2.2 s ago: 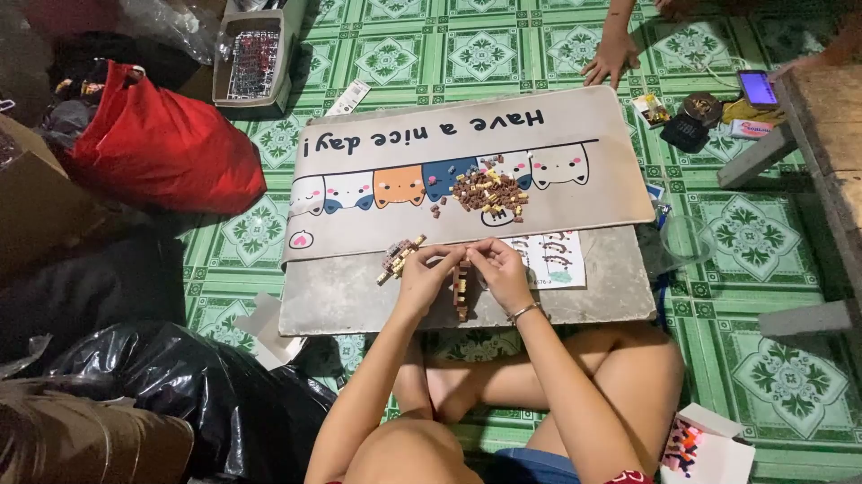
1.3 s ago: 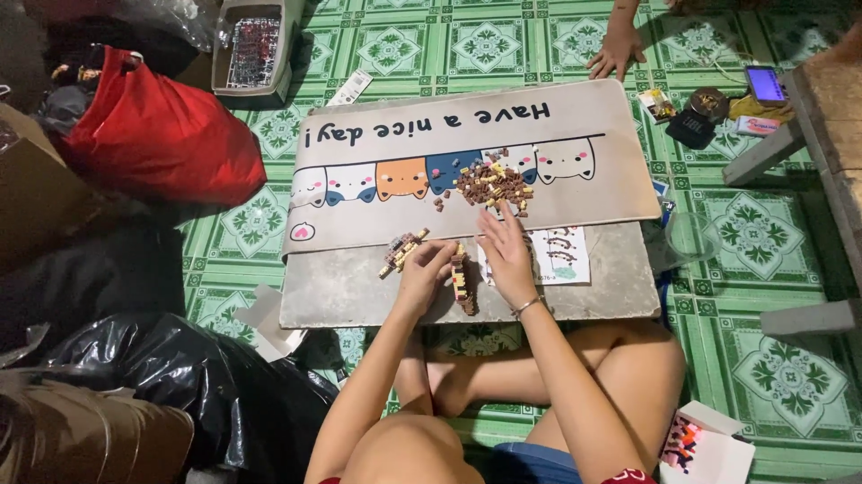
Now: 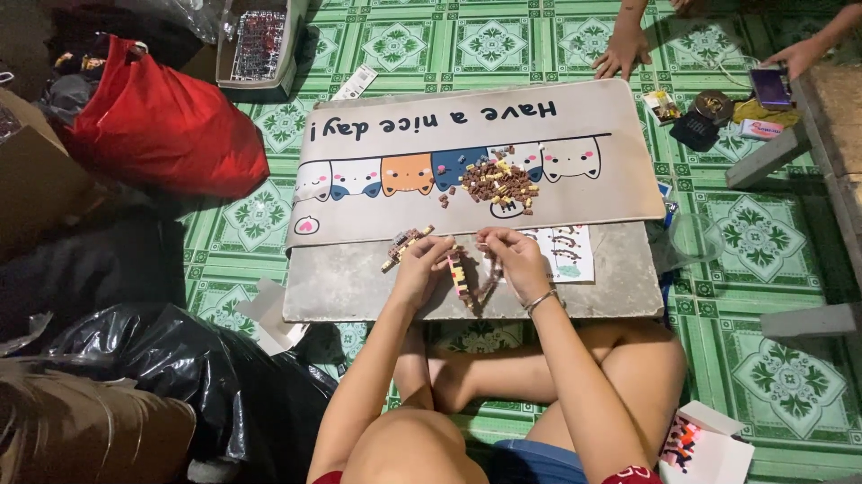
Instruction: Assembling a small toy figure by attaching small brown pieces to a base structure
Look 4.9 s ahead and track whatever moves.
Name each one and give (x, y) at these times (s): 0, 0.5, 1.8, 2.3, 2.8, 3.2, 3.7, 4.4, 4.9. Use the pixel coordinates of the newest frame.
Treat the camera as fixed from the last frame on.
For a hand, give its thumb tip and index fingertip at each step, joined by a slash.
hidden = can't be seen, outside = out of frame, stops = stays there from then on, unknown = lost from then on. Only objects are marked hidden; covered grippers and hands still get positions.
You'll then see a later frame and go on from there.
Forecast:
yellow and brown block section with side pegs: (407, 246) (381, 245) (385, 252) stops
thin brown block strip: (492, 273) (492, 265) (428, 232) (437, 231) stops
left hand: (454, 239)/(451, 243) (425, 234)/(426, 219) (458, 242)/(447, 232) (460, 245)/(449, 228) (450, 244)/(442, 230) (456, 245)/(453, 240) stops
right hand: (486, 237)/(483, 238) (498, 228)/(493, 230) (481, 225)/(481, 215) (462, 240)/(466, 227) (464, 241)/(464, 236) (485, 223)/(497, 194) (464, 245)/(463, 237) (483, 225)/(491, 195) (462, 244)/(464, 237)

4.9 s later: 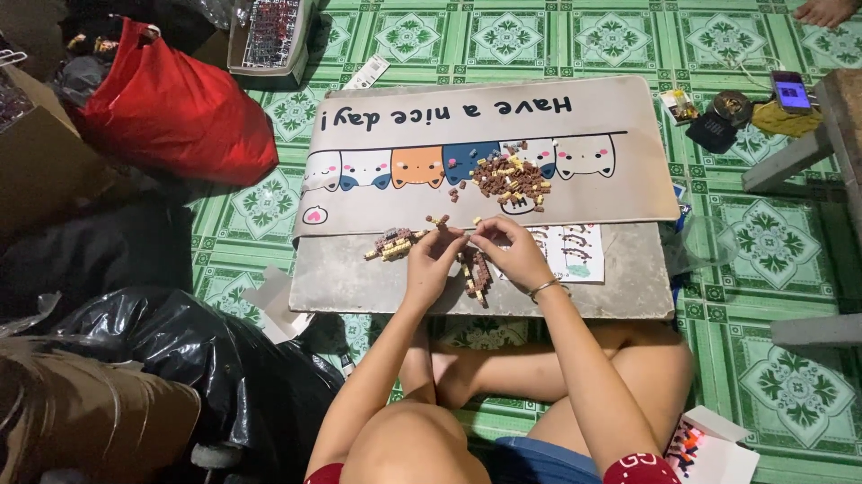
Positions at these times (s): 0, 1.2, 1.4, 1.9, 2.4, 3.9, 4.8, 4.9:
thin brown block strip: (447, 226) (447, 227) (448, 229) (438, 226) (464, 233) stops
right hand: (472, 240)/(474, 233) (482, 229)/(482, 225) (471, 238)/(471, 230) (473, 237)/(475, 232) (477, 228)/(478, 211) (479, 230)/(476, 228) stops

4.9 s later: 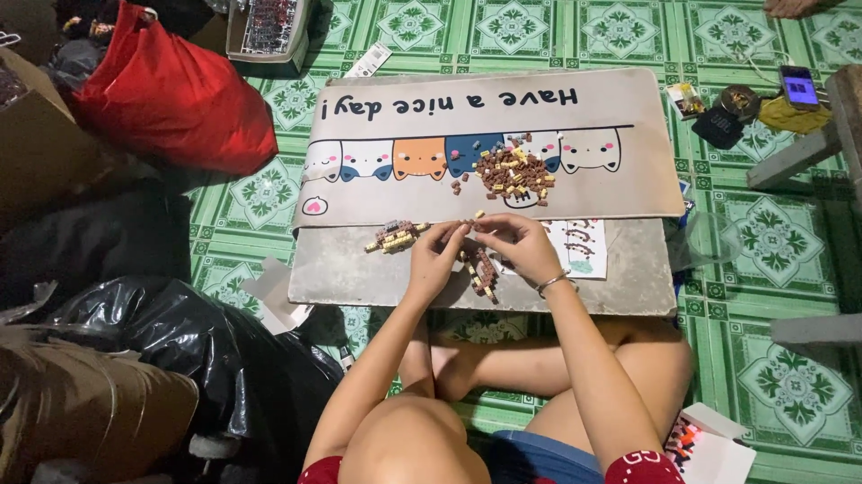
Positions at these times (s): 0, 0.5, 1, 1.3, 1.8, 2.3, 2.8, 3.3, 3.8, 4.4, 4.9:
right hand: (474, 240)/(476, 221) (482, 225)/(482, 215) (476, 232)/(473, 223) (482, 231)/(477, 223) (493, 221)/(495, 198) (473, 238)/(469, 227) (500, 218)/(507, 178) (477, 235)/(472, 224) (498, 216)/(496, 189) (478, 233)/(473, 224) (499, 213)/(501, 182)

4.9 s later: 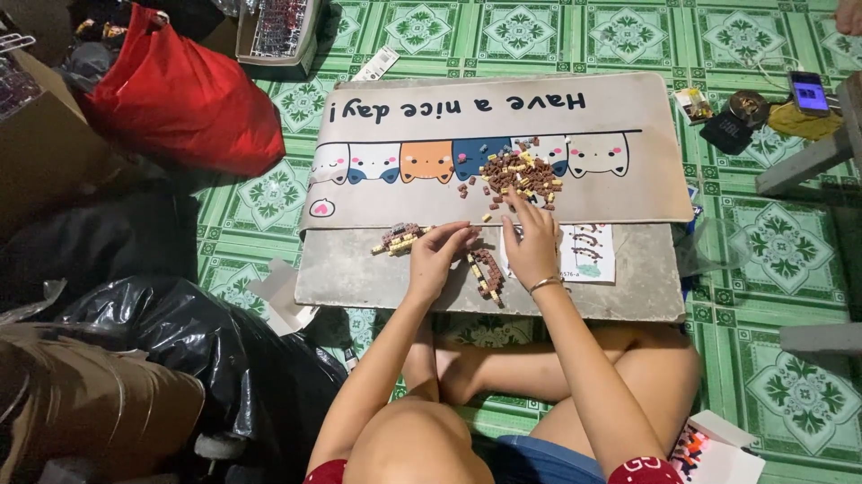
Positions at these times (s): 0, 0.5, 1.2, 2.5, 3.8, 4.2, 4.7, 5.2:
brown, yellow and pink block figure body: (485, 272) (485, 272) (482, 246) (478, 244) (483, 250) (476, 247) (468, 250) (470, 253)
left hand: (467, 229)/(468, 220) (472, 231)/(469, 223) (464, 227)/(479, 207) (483, 243)/(472, 213) (494, 250)/(494, 227) (480, 245)/(487, 223) (473, 238)/(477, 219) (483, 247)/(483, 223)
right hand: (506, 218)/(509, 187) (483, 236)/(479, 231) (477, 255)/(485, 236) (485, 237)/(485, 231) (496, 224)/(494, 217) (494, 221)/(492, 218) (514, 214)/(522, 192) (487, 229)/(488, 223)

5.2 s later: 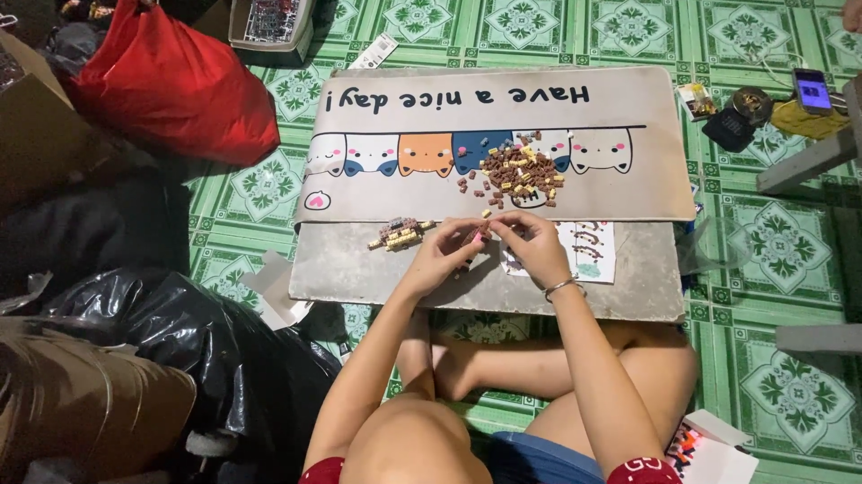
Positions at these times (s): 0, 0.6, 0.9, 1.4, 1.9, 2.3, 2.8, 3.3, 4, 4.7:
brown, yellow and pink block figure body: (470, 250) (463, 265) (460, 263) (466, 258) (473, 249) (491, 261) (496, 268) (502, 265) (466, 222) (456, 208)
left hand: (483, 245)/(483, 220) (480, 236)/(484, 230) (483, 234)/(481, 234) (486, 230)/(484, 229) (471, 214)/(473, 212) (482, 218)/(481, 214) (484, 225)/(483, 224) (482, 220)/(481, 221) (439, 201)/(443, 196) (471, 215)/(446, 191)
right hand: (488, 226)/(489, 220) (485, 244)/(483, 239) (480, 244)/(478, 241) (483, 237)/(481, 229) (511, 211)/(527, 183) (476, 247)/(484, 218) (484, 249)/(485, 233) (481, 239)/(485, 224) (485, 243)/(488, 231) (482, 239)/(480, 224)

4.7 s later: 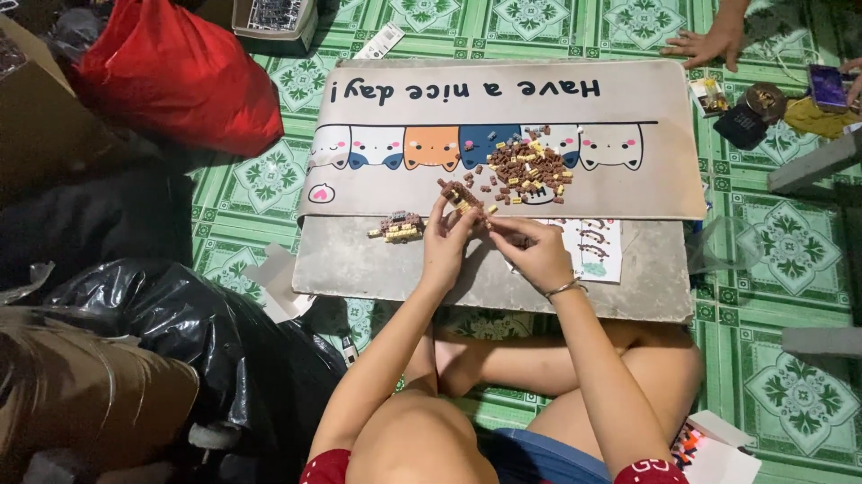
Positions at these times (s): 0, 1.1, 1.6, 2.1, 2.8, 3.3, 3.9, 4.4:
brown, yellow and pink block figure body: (462, 203) (466, 204) (471, 207) (473, 210) (482, 214) (501, 231) (504, 242) (506, 241)
left hand: (478, 210)/(452, 185) (488, 214)/(464, 183) (490, 225)/(477, 206) (493, 225)/(486, 205) (495, 221)/(478, 194) (506, 238)/(498, 198) (519, 251)/(508, 218) (518, 248)/(502, 222)
right hand: (489, 235)/(487, 220) (498, 228)/(497, 224) (502, 238)/(496, 229) (533, 207)/(539, 189) (492, 247)/(494, 224) (504, 230)/(500, 225) (504, 238)/(499, 233) (506, 230)/(503, 233)

